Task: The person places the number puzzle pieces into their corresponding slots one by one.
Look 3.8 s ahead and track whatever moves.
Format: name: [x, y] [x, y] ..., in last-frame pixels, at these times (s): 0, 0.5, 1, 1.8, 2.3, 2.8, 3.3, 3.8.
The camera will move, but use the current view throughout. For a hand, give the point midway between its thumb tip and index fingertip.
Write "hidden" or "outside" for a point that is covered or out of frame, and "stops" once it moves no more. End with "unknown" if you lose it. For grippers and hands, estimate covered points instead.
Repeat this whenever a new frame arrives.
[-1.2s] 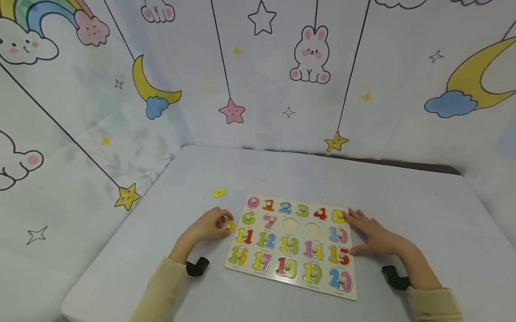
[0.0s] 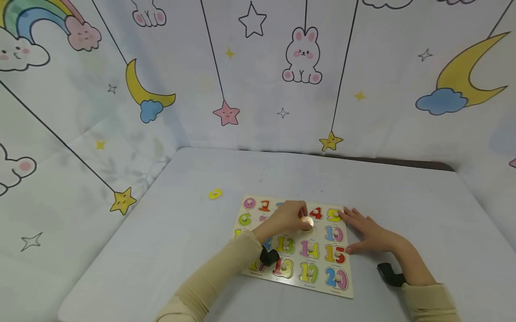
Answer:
yellow number 8 puzzle piece: [215, 194] [215, 194] [215, 194] [216, 193] [216, 193] [233, 190] [283, 216] [288, 224]
left hand: [310, 223] [311, 228] [314, 234] [229, 188] [217, 195] [238, 192] [286, 217] [290, 227]

